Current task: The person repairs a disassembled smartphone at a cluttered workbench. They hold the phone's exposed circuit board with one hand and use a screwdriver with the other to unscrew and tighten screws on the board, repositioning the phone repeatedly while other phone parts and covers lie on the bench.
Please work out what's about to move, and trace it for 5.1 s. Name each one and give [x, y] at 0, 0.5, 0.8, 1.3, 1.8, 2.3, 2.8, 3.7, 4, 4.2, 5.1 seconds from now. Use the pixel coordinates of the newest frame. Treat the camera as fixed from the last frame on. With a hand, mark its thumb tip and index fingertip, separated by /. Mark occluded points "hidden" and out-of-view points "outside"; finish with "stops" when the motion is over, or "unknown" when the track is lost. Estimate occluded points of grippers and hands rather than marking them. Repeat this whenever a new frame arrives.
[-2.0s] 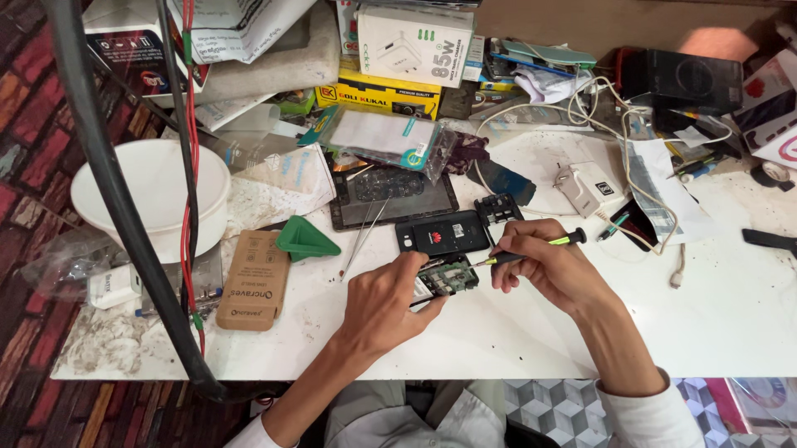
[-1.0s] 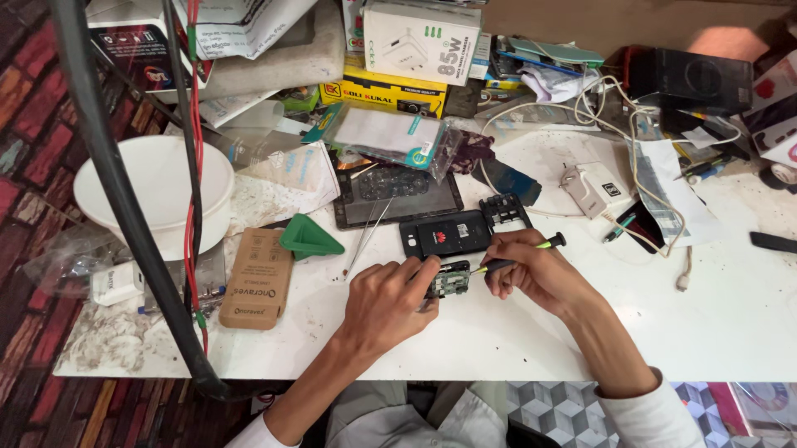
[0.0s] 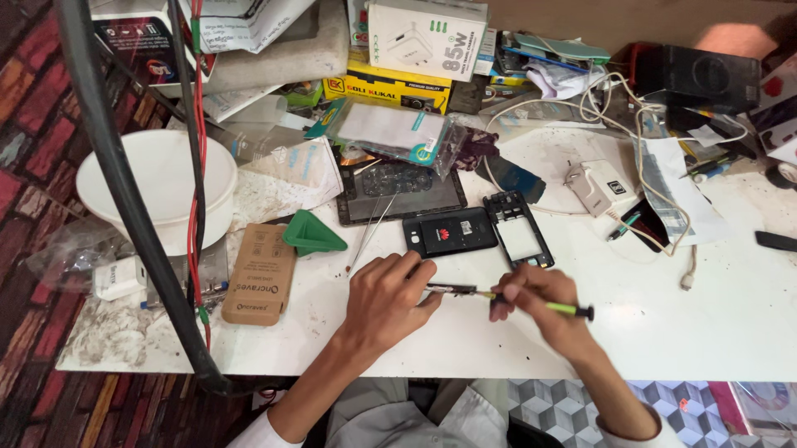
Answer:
opened smartphone with exposed green circuit board: [443, 289] [453, 282] [456, 290] [447, 281] [452, 281] [452, 283] [453, 280] [454, 260] [453, 257] [457, 256] [463, 261]
black and yellow-green screwdriver: [538, 302] [545, 266] [575, 262] [498, 296] [483, 301] [545, 245] [505, 237] [526, 237] [526, 237] [530, 235] [540, 241]
left hand: [436, 294]/[426, 275] [456, 314]/[441, 256] [459, 326]/[442, 270] [456, 314]/[433, 265] [456, 313]/[432, 262] [458, 315]/[432, 264] [467, 312]/[433, 262] [468, 251]/[459, 225] [465, 250]/[464, 225] [461, 255]/[462, 223] [441, 241]/[459, 239]
right hand: [508, 288]/[501, 299] [536, 245]/[515, 264] [577, 235]/[558, 257] [467, 293]/[479, 278] [478, 305]/[472, 283] [512, 244]/[517, 239] [484, 234]/[482, 230] [484, 246]/[507, 229] [484, 246]/[505, 227] [488, 246]/[509, 228] [497, 259]/[515, 233]

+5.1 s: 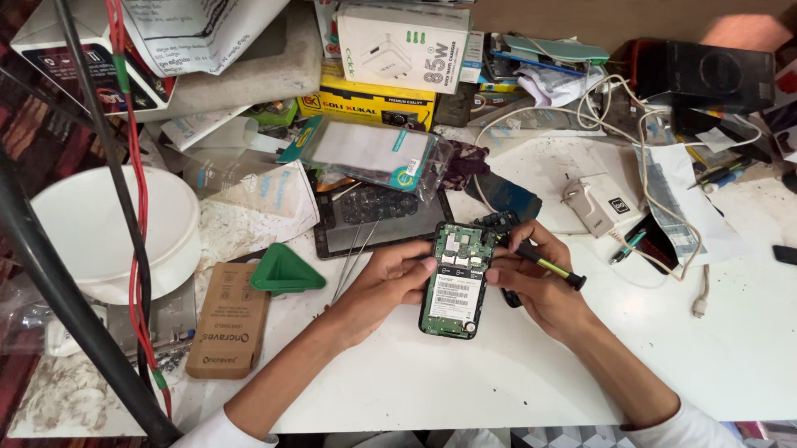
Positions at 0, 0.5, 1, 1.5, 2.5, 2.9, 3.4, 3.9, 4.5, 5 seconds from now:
opened smartphone with exposed green circuit board: [457, 281] [462, 280] [463, 281] [461, 284] [457, 286] [458, 286] [457, 286] [456, 289] [438, 313] [452, 330]
black and yellow-green screwdriver: [538, 258] [543, 258] [546, 257] [543, 261] [539, 265] [539, 265] [539, 264] [537, 266] [585, 291] [538, 326]
left hand: [432, 262]/[452, 257] [431, 263]/[455, 258] [435, 287]/[462, 260] [431, 253]/[457, 267] [432, 261]/[451, 272] [433, 262]/[450, 270] [432, 262]/[450, 269] [434, 264]/[454, 271] [444, 278]/[449, 278] [462, 363]/[466, 290]
right hand: [493, 276]/[512, 249] [498, 275]/[518, 247] [501, 274]/[520, 246] [498, 278]/[518, 252] [494, 279]/[515, 255] [494, 280]/[514, 256] [494, 281]/[513, 256] [495, 272]/[512, 257] [535, 292]/[525, 271] [513, 347]/[540, 292]

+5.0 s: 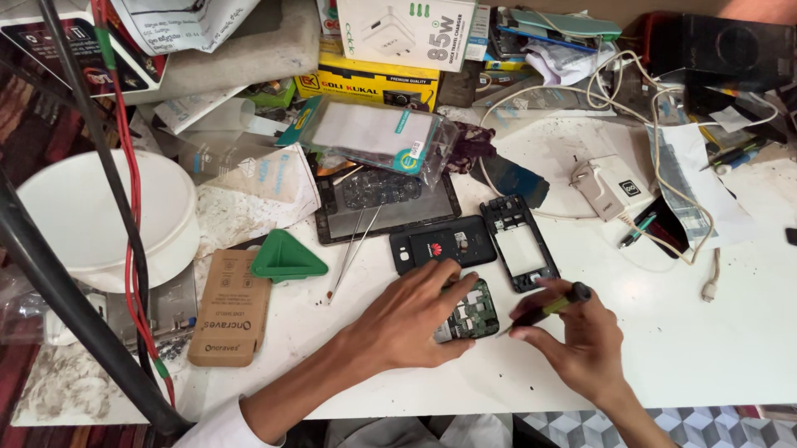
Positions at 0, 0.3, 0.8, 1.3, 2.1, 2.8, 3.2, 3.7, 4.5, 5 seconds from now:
black and yellow-green screwdriver: [543, 311] [537, 312] [530, 308] [529, 310] [517, 304] [511, 317] [511, 310] [511, 307] [508, 300] [511, 299]
right hand: [517, 332]/[545, 277] [509, 329]/[566, 284] [508, 326]/[558, 283] [506, 327]/[557, 284] [497, 327]/[540, 286] [498, 336]/[525, 307] [500, 332]/[531, 294] [493, 332]/[530, 290] [498, 322]/[524, 279] [501, 321]/[526, 279]

